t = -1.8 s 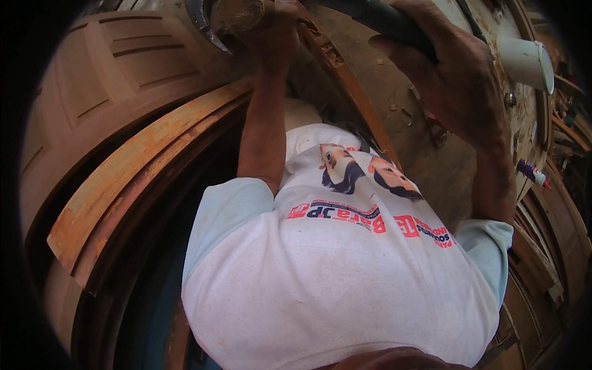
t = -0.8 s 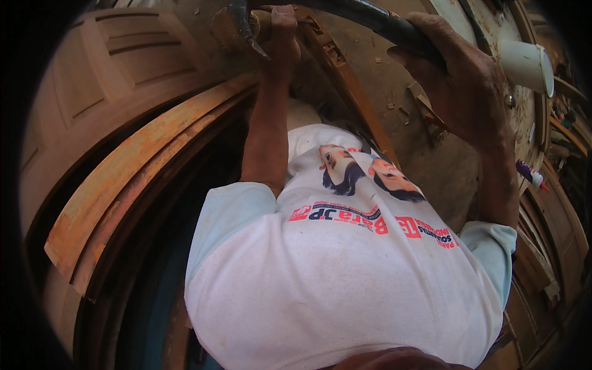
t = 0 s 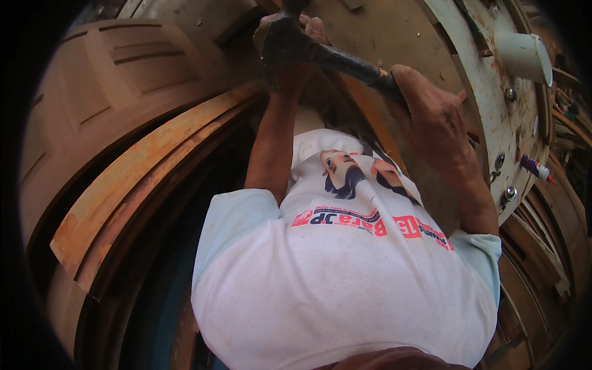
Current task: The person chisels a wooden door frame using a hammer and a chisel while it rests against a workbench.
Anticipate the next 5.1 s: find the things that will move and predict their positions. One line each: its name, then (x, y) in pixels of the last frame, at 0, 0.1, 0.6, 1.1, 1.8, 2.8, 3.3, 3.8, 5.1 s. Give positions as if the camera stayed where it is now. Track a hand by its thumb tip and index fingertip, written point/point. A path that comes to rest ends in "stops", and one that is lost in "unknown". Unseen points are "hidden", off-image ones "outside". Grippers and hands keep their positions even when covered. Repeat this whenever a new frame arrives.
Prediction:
claw hammer with black handle: (338, 61) (339, 64) (400, 21) (371, 13) (396, 16) (416, 33) (385, 71) (377, 102) (378, 99)
wooden-handled chisel: (273, 16) (274, 15) (283, 6) outside (265, 10) (311, 58) (349, 82) (340, 93) (336, 90)
left hand: (316, 20)/(311, 29) (316, 18)/(311, 27) outside/(303, 6) outside outside (341, 43)/(334, 36) (358, 101)/(367, 84) (337, 66)/(337, 73) (339, 111)/(361, 108)
right hand: (385, 100)/(393, 82) (383, 102)/(394, 86) (394, 61)/(409, 51) (391, 41)/(405, 29) (404, 53)/(415, 47) (419, 81)/(428, 75) (362, 120)/(377, 111) (347, 141)/(366, 138) (339, 138)/(362, 133)

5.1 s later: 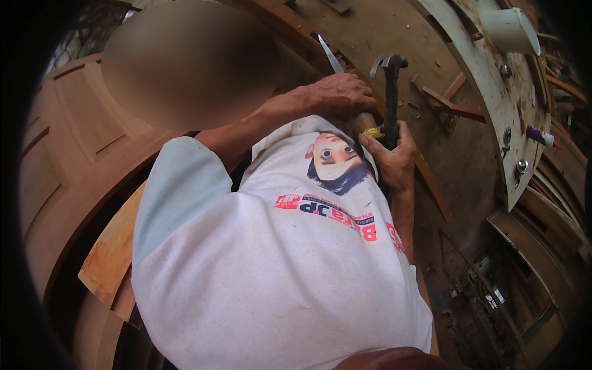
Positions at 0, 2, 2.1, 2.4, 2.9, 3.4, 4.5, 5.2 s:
claw hammer with black handle: (391, 95) (409, 132) (409, 132) (406, 131) (413, 124) (474, 182) (415, 82) (395, 90)
wooden-handled chisel: (350, 92) (352, 97) (350, 94) (351, 85) (362, 71) (366, 57) outside (308, 3)
left hand: (355, 112)/(374, 106) (353, 115)/(366, 102) (353, 114)/(366, 101) (352, 106)/(368, 90) (367, 91)/(373, 73) (373, 74)/(376, 56) outside outside
right hand: (362, 137)/(381, 129) (389, 150)/(394, 153) (389, 150)/(394, 153) (387, 153)/(393, 156) (386, 155)/(397, 150) (431, 161)/(424, 161) (400, 112)/(404, 119) (382, 117)/(386, 123)

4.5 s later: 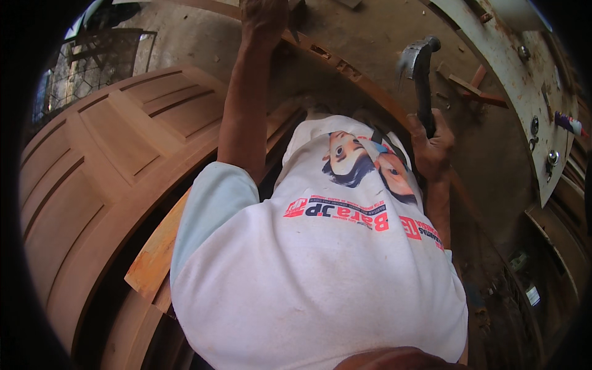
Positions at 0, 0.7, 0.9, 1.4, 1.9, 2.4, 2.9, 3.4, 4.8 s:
claw hammer with black handle: (422, 81) (404, 92) (404, 86) (435, 46) (363, 45) (340, 59) (381, 30) (378, 36) (349, 53)
wooden-handled chisel: (268, 7) (297, 20) (311, 17) (333, 25) (318, 38) (304, 35) (288, 32) (279, 39) hidden
left hand: outside (321, 0)/outside (342, 12)/(328, 14) (360, 41)/(344, 24) (348, 49)/(333, 48) (324, 51)/(325, 33) (317, 44)/(314, 45) (309, 51)/(310, 43) (329, 42)/(320, 40)
right hand: (409, 116)/(416, 121) (392, 122)/(400, 126) (391, 119)/(400, 123) (407, 99)/(422, 95) (381, 101)/(404, 83) (369, 103)/(389, 86) (393, 86)/(419, 64) (374, 89)/(403, 67) (397, 89)/(410, 75)

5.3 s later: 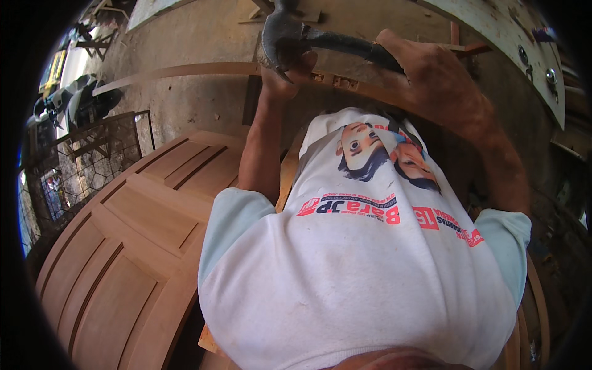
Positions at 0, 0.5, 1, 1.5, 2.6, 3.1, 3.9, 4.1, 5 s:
claw hammer with black handle: (335, 43) (368, 13) (329, 60) (356, 34) (370, 13) (363, 20) (330, 67) (322, 51) (315, 4)
wooden-handled chisel: (268, 61) (273, 57) (270, 52) (268, 48) (268, 47) (266, 54) (274, 70) (275, 72) (280, 45)
left hand: (311, 57)/(308, 53) (303, 59)/(299, 54) (322, 62)/(314, 58) (292, 48)/(293, 45) (282, 43)/(285, 40) (285, 51)/(290, 48) (310, 60)/(301, 59) (313, 59)/(301, 53) (300, 39)/(299, 45)
right hand: (377, 67)/(383, 49) (385, 51)/(395, 31) (389, 68)/(384, 54) (396, 66)/(407, 52) (402, 49)/(414, 38) (398, 57)/(405, 41) (387, 72)/(385, 50) (389, 65)/(383, 48) (372, 49)/(382, 36)

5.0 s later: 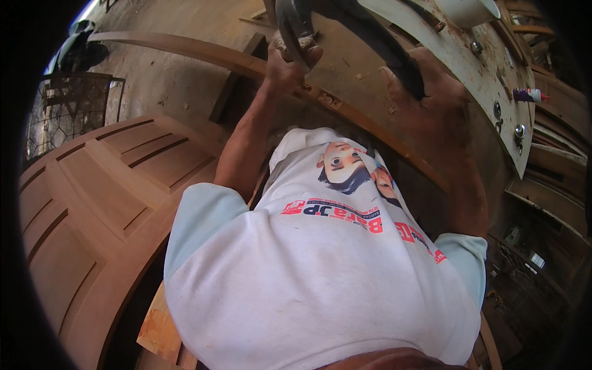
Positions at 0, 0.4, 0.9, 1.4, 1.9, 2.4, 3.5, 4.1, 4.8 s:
claw hammer with black handle: (356, 20) (342, 46) (389, 15) (409, 15) (347, 77) (354, 57) (384, 89) (372, 124) (364, 116)
wooden-handled chisel: (294, 46) (274, 26) (288, 44) (297, 50) (295, 65) (306, 69) (222, 56) (250, 64) (244, 78)
left hand: (316, 47)/(311, 53) (295, 33)/(296, 34) (316, 47)/(308, 48) (329, 59)/(316, 57) (333, 72)/(324, 63) (341, 71)/(331, 58) (214, 37)/(217, 41) (268, 49)/(259, 51) (266, 59)/(257, 64)
right hand: (388, 76)/(401, 67) (376, 80)/(386, 70) (395, 58)/(409, 53) (402, 65)/(417, 54) (386, 101)/(394, 90) (390, 75)/(398, 64) (384, 115)/(394, 119) (377, 143)/(383, 143) (379, 133)/(380, 127)

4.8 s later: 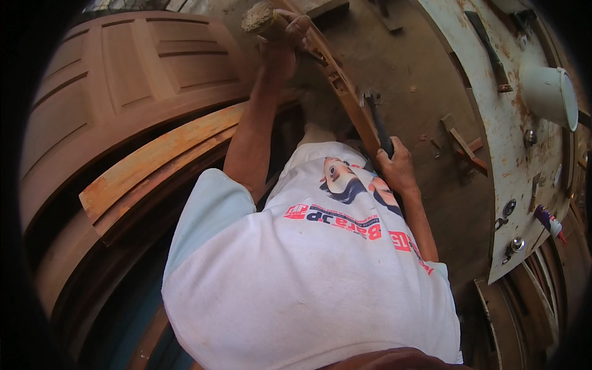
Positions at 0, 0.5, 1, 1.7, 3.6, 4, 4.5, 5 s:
claw hammer with black handle: (377, 123) outside (548, 107) hidden (410, 139) (419, 149) (399, 139) (449, 79)
wooden-handled chisel: (276, 29) (317, 22) (319, 22) (328, 25) (281, 21) (264, 10) (307, 27) (305, 29)
left hand: (305, 21)/(296, 22) (335, 22)/(324, 12) (342, 23)/(336, 14) (350, 31)/(345, 19) (281, 1)/(281, 6) outside (329, 11)/(322, 22) (338, 18)/(315, 31)
right hand: (380, 147)/(386, 142) (360, 71)/(391, 43) (554, 67)/(536, 72) unknown

